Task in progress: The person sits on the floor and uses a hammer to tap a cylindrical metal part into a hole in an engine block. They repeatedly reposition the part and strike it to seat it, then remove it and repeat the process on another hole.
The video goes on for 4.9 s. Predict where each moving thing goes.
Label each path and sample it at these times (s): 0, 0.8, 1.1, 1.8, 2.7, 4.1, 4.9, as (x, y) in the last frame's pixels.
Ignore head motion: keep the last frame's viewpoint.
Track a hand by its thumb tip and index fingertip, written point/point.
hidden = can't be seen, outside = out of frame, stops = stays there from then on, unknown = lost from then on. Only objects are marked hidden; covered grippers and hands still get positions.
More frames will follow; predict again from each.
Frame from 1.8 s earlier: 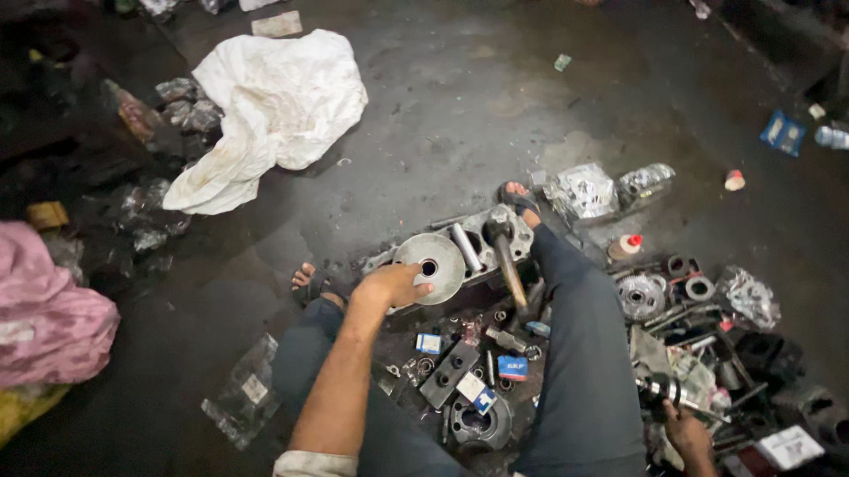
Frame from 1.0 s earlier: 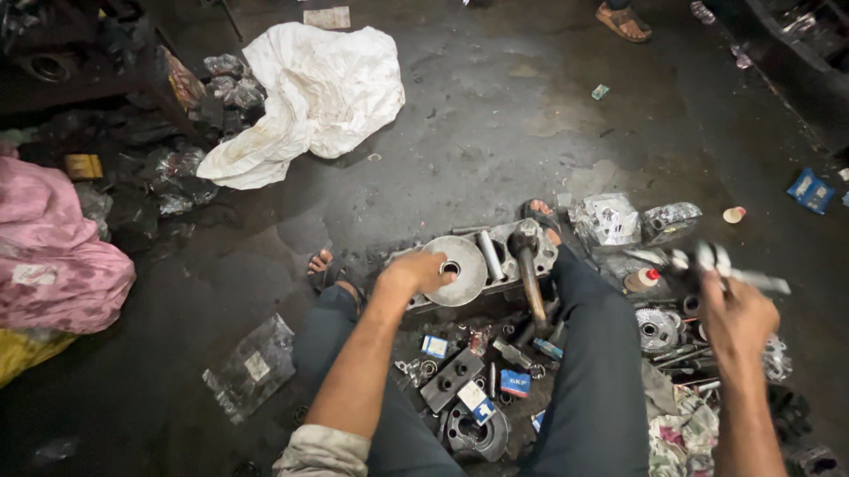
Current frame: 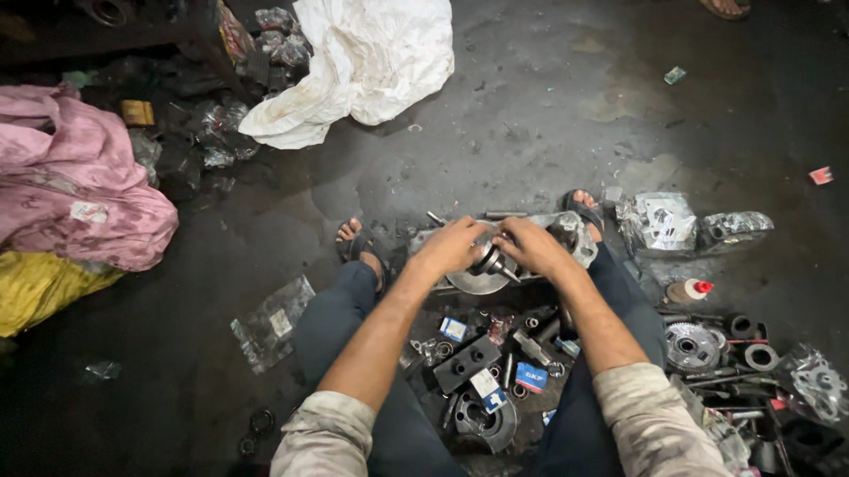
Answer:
stained patterned rag: (710, 421) (710, 421) (710, 421) (710, 421) (733, 458) (700, 365) outside
left hand: (479, 252)/(488, 228) (482, 263)/(504, 235) (482, 265)/(495, 238) (479, 268)/(484, 239) (500, 248)/(502, 220) (614, 328)/(615, 315) (620, 335)/(637, 294)
right hand: (495, 242)/(503, 232) (479, 297)/(485, 309) (498, 264)/(512, 253) (499, 252)/(505, 244) (674, 458)/(711, 468) (598, 386)/(697, 349) outside

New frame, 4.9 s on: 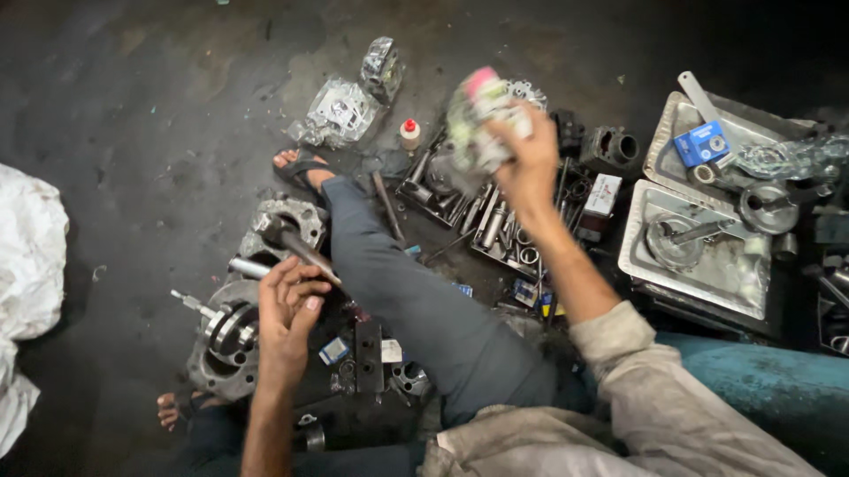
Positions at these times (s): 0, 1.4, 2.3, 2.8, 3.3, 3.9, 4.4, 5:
steel crankshaft: (229, 327) (229, 327) (229, 327) (229, 327) (220, 324) (216, 332) (211, 332) (203, 339)
stained patterned rag: (480, 126) (514, 214) stops
short steel chisel: hidden hidden (69, 388) outside outside (135, 402) (198, 330) (194, 327)
left hand: (316, 302)/(294, 259) (296, 323)/(292, 303) (28, 411)/(78, 364) outside outside (225, 322)/(199, 316) (218, 325)/(189, 319) (211, 328)/(196, 315)
right hand: (501, 136)/(514, 114) (510, 207)/(534, 199) (267, 261)/(258, 250) (265, 275)/(260, 267) (254, 327)/(267, 328) (249, 333)/(259, 347) (262, 313)/(271, 320) (268, 279)/(270, 264)

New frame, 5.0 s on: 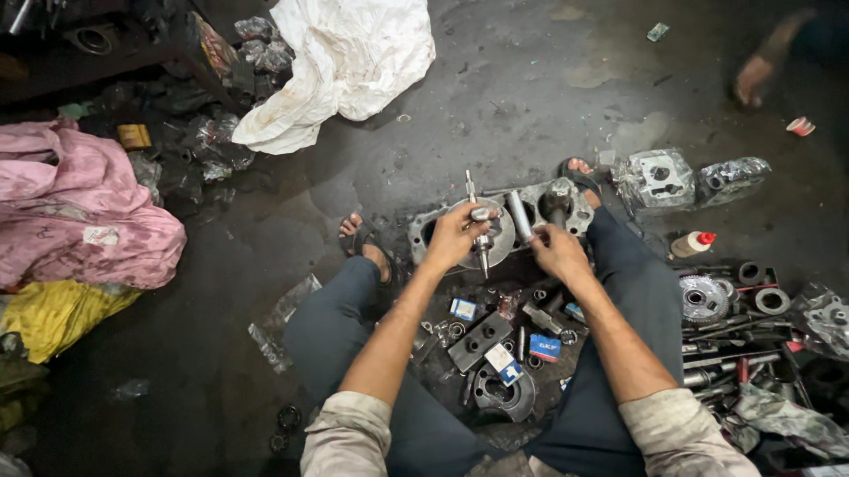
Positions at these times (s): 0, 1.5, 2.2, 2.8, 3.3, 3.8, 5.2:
steel crankshaft: (480, 228) (464, 220) stops
wooden-handled hammer: (557, 219) (567, 256) (536, 251) (499, 264) (508, 249) (632, 339) (562, 198)
short steel chisel: (480, 215) (484, 231) (484, 231) hidden hidden (489, 235) (463, 221)
left hand: (487, 226)/(490, 210) (488, 227)/(490, 211) (489, 229)/(491, 211) (494, 225)/(491, 211) (494, 234)/(492, 215) (490, 230)/(492, 215) (481, 208)/(487, 194)
right hand: (532, 238)/(539, 231) (537, 276)/(539, 264) (515, 273)/(522, 250) (490, 283)/(494, 270) (501, 271)/(515, 260) (564, 324)/(555, 285) (546, 213)/(556, 219)

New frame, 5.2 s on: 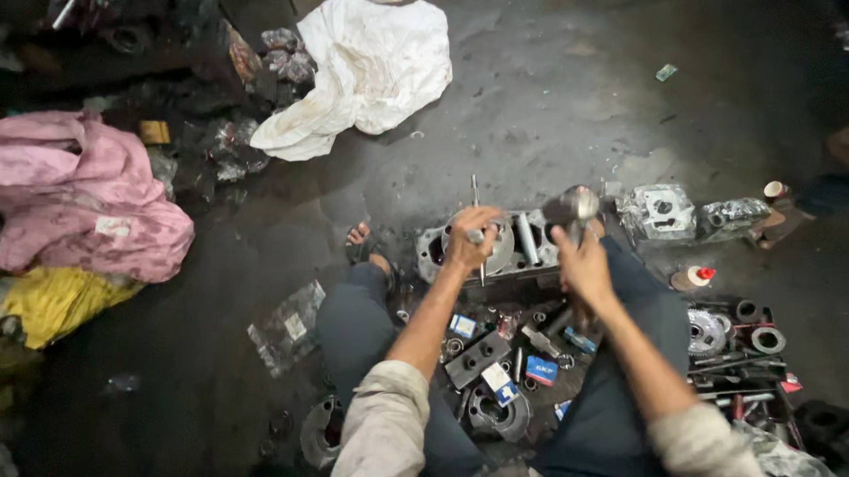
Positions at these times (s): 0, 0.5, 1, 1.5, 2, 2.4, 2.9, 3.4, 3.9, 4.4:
wooden-handled hammer: (574, 223) (561, 229) (573, 260) (573, 260) (573, 260) (573, 260) (573, 260) (573, 260) (571, 241) (570, 233)
short steel chisel: (475, 237) (374, 196) (402, 202) (453, 226) hidden hidden hidden (491, 224) (475, 227) (481, 235)
left hand: (494, 226)/(501, 213) (392, 183)/(409, 171) (429, 196)/(447, 188) (450, 232)/(463, 217) (460, 252)/(463, 224) (491, 250)/(493, 220) (491, 244)/(486, 220) (507, 234)/(501, 218) (497, 225)/(493, 225) (493, 227)/(500, 222)
right hand: (557, 236)/(565, 243) (543, 250)/(562, 241) (493, 260)/(484, 267) (494, 264)/(485, 270) (495, 263)/(479, 275) (491, 268)/(485, 280) (491, 266)/(478, 283) (480, 273)/(474, 285) (570, 252)/(598, 234) (555, 255)/(577, 245)

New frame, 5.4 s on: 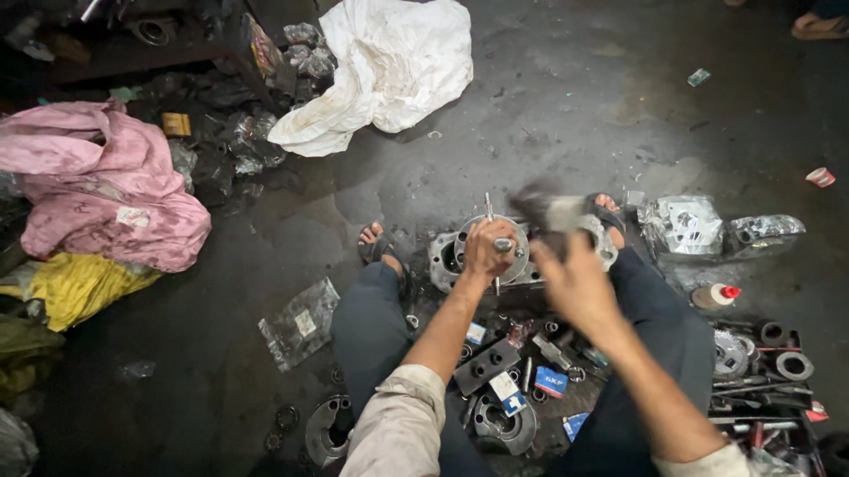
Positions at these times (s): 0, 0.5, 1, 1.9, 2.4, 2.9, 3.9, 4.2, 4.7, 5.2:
wooden-handled hammer: (554, 223) (606, 260) (525, 272) (531, 246) (580, 245) (587, 269) stops
short steel chisel: (503, 245) (505, 246) hidden hidden (433, 199) hidden hidden hidden hidden hidden
left hand: (511, 244)/(511, 240) (513, 243)/(514, 245) (511, 243)/(511, 238) (510, 245)/(510, 235) (460, 194)/(471, 189) (486, 238)/(494, 220) (477, 255)/(475, 227) stops
right hand: (534, 244)/(546, 229) (557, 273)/(553, 273) (513, 288)/(523, 274) (522, 264)/(526, 260) (566, 255)/(587, 259) (506, 261)/(497, 272) (522, 255)/(516, 262) (501, 274)/(489, 287) (502, 265)/(502, 277) (507, 265)/(498, 274)

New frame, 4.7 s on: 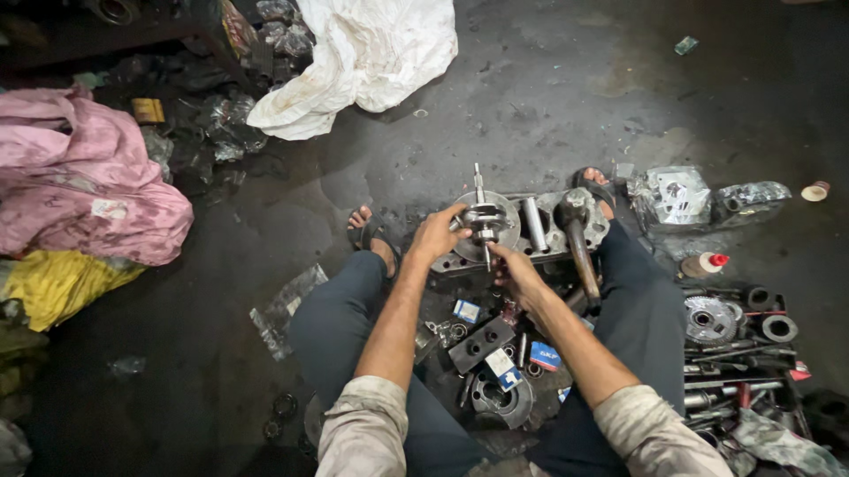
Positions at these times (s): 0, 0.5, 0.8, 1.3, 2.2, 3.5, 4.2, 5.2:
steel crankshaft: (483, 217) (484, 215) (484, 216) (482, 217) (497, 324) (497, 324) hidden (512, 298)
short steel chisel: hidden hidden hidden (455, 223) hidden (412, 159) (418, 163) hidden
left hand: (470, 233)/(464, 204) (471, 232)/(465, 203) (470, 231)/(465, 204) (470, 232)/(464, 205) (482, 188)/(476, 178) (428, 151)/(429, 151) (433, 153)/(432, 150) (446, 181)/(439, 176)
right hand: (492, 245)/(492, 256) (497, 244)/(488, 254) (509, 264)/(496, 268) (509, 229)/(511, 223) (492, 190)/(493, 188) (563, 209)/(568, 212) (506, 389)/(516, 387) (567, 286)/(568, 296)

